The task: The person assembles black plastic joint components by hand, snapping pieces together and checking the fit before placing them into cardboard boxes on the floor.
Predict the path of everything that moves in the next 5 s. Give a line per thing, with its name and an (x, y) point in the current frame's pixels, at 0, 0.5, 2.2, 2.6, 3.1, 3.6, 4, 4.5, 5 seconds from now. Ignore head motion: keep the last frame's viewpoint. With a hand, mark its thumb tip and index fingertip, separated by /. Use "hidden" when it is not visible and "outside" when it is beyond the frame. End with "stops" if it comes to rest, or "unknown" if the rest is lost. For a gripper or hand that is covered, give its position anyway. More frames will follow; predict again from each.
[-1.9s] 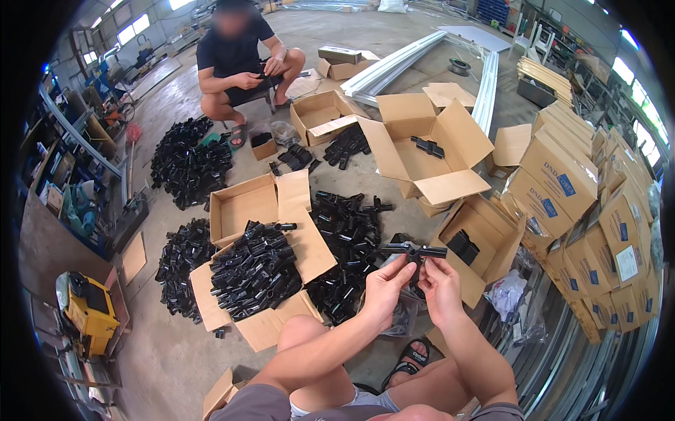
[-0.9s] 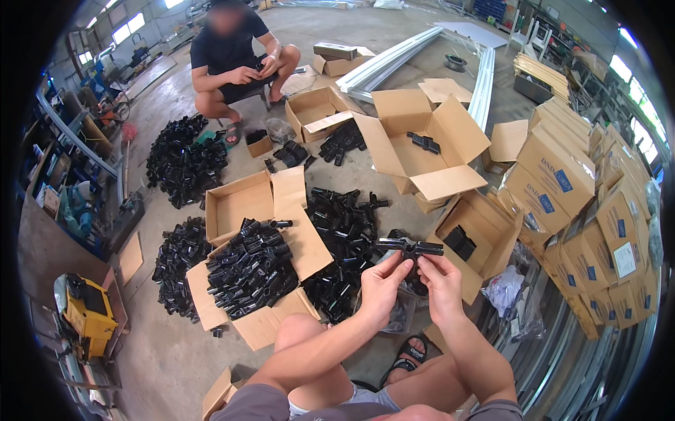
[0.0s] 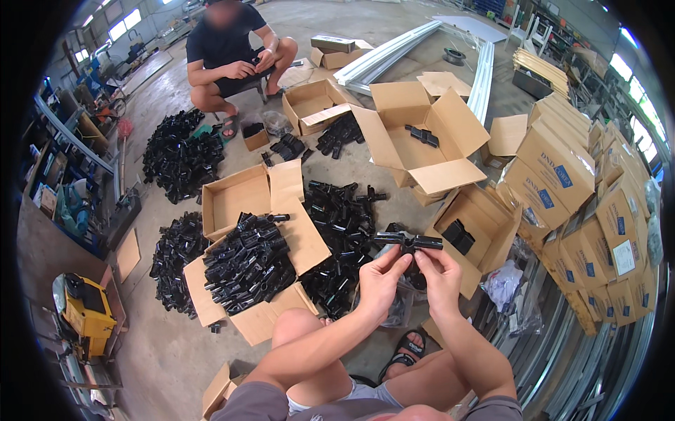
black pipe joint assembly: (408, 242) (408, 243) (420, 241) (400, 229) (390, 219) (376, 222) (372, 222) (370, 220) (377, 219)
right hand: (420, 255)/(419, 248) (419, 251)/(419, 249) (430, 250)/(429, 249) (472, 237)/(459, 226) (587, 213)/(560, 157) (589, 226)/(569, 165) (584, 222)/(566, 163) (588, 220)/(567, 163) (582, 217)/(562, 161)

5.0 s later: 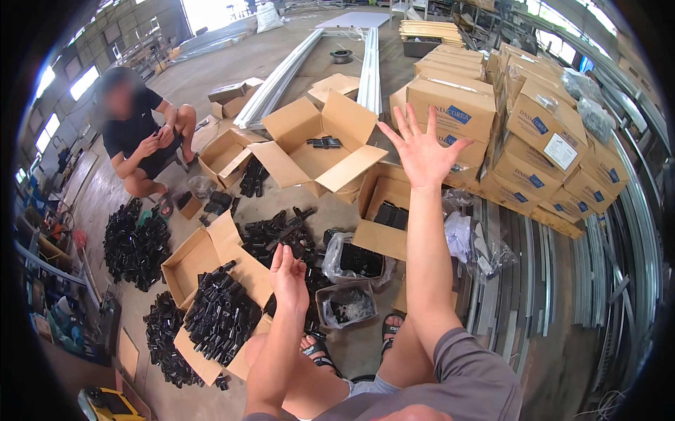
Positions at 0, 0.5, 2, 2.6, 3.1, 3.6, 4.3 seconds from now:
black pipe joint assembly: (287, 234) (291, 236) (287, 236) (282, 229) (300, 236) (307, 240) (316, 255)
left hand: (285, 247)/(282, 241) (293, 246)/(289, 239) (290, 247)/(286, 240) (284, 240)/(282, 235) (301, 250)/(297, 242) (311, 256)/(304, 246) (329, 273)/(318, 253)
right hand: (476, 140)/(431, 102) (481, 141)/(435, 106) (471, 140)/(424, 107) (441, 118)/(400, 102) (309, 245)/(311, 233) (315, 248)/(318, 243) (326, 252)/(334, 240)

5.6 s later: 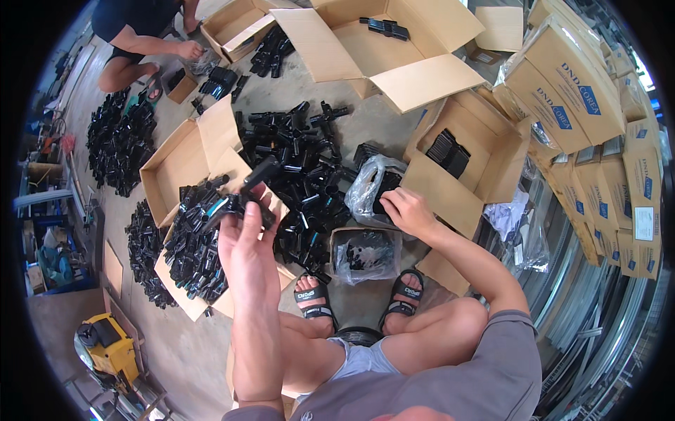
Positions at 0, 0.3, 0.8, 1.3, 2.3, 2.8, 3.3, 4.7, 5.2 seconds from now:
black pipe joint assembly: (245, 197) (245, 201) (296, 213) (317, 209) (355, 261) (376, 277) (379, 278) (309, 241) (327, 232)
black joint half shell: hidden hidden hidden (455, 140) (385, 285) (401, 301) (401, 304) (331, 272) (345, 262)
left hand: (252, 205)/(248, 189) (231, 207)/(250, 191) (261, 211)/(298, 190) (322, 208)/(335, 195) (356, 272)/(369, 245) (368, 290)/(378, 246) (370, 299)/(380, 254) (314, 237)/(308, 218) (338, 236)/(337, 211)
right hand: (384, 201)/(388, 198) (399, 178)/(401, 175) (470, 151)/(472, 147) (468, 149)/(471, 147) (412, 298)/(401, 292) (428, 298)/(427, 298) (423, 300)/(420, 306) (403, 213)/(404, 204) (409, 183)/(408, 179)

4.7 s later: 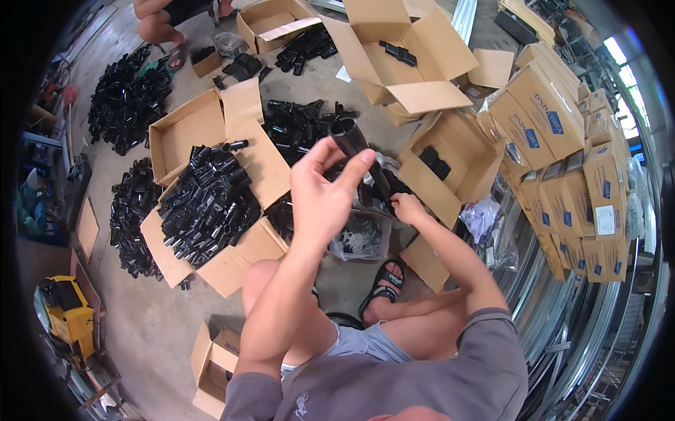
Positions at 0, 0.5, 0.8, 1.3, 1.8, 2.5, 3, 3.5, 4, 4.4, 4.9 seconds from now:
black pipe joint assembly: (362, 160) (367, 165) (360, 160) (366, 184) (384, 201) (389, 199) (391, 209) (362, 204) (355, 191) (363, 185) (387, 196)
black joint half shell: (373, 187) (377, 190) (371, 185) (386, 212) (399, 227) (396, 227) (395, 227) (362, 226) (371, 216) (380, 210) (400, 217)
small dark bolt: hidden hidden hidden (393, 179) (401, 198) hidden hidden hidden hidden hidden hidden
left hand: (370, 154)/(363, 145) (379, 165)/(376, 152) (372, 158)/(369, 149) (374, 189)/(376, 171) (393, 217)/(395, 191) (388, 221)/(376, 180) (383, 193)/(388, 195) (345, 170)/(368, 183) (334, 179)/(339, 182) (348, 177)/(346, 175) (380, 193)/(372, 186)
right hand: (393, 206)/(394, 200) (396, 186)/(396, 183) (390, 175)/(392, 170) (403, 184)/(412, 174) (402, 205)/(407, 196) (390, 192)/(386, 192) (397, 191)/(386, 187) (374, 193)/(366, 201) (349, 238)/(348, 235) (350, 237)/(354, 232) (428, 202)/(427, 189)

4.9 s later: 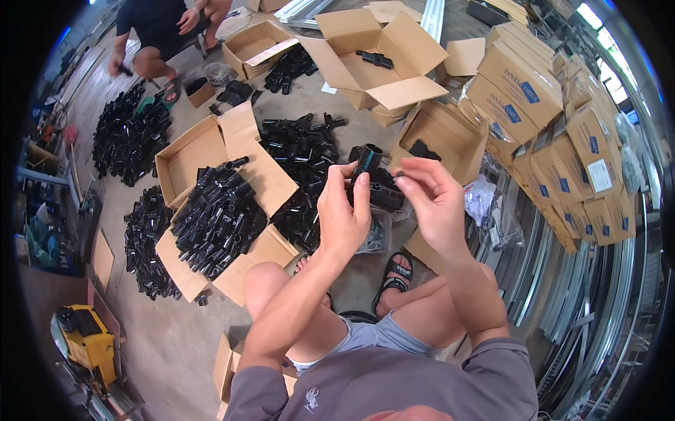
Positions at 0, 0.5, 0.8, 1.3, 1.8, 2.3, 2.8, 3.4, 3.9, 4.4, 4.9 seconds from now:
black pipe joint assembly: (370, 177) (383, 181) (388, 180) (391, 184) stops
black joint half shell: (385, 194) (396, 200) (403, 190) (407, 187) (409, 187) (409, 185) (410, 185) (413, 183) (410, 186) stops
small metal nut: (398, 175) (393, 183) (395, 185) (398, 188) (400, 190) (399, 190) hidden hidden hidden hidden hidden
left hand: (363, 175)/(357, 171) (377, 184)/(368, 176) (382, 185)/(373, 177) (389, 188)/(377, 180) (386, 189)/(378, 179) unknown
right hand: (407, 176)/(405, 166) (396, 186)/(392, 179) (399, 190)/(396, 183) (399, 196)/(400, 186) (402, 196)/(402, 189) (404, 193)/(400, 190) (400, 197)/(400, 194) (403, 196)/(400, 197) stops

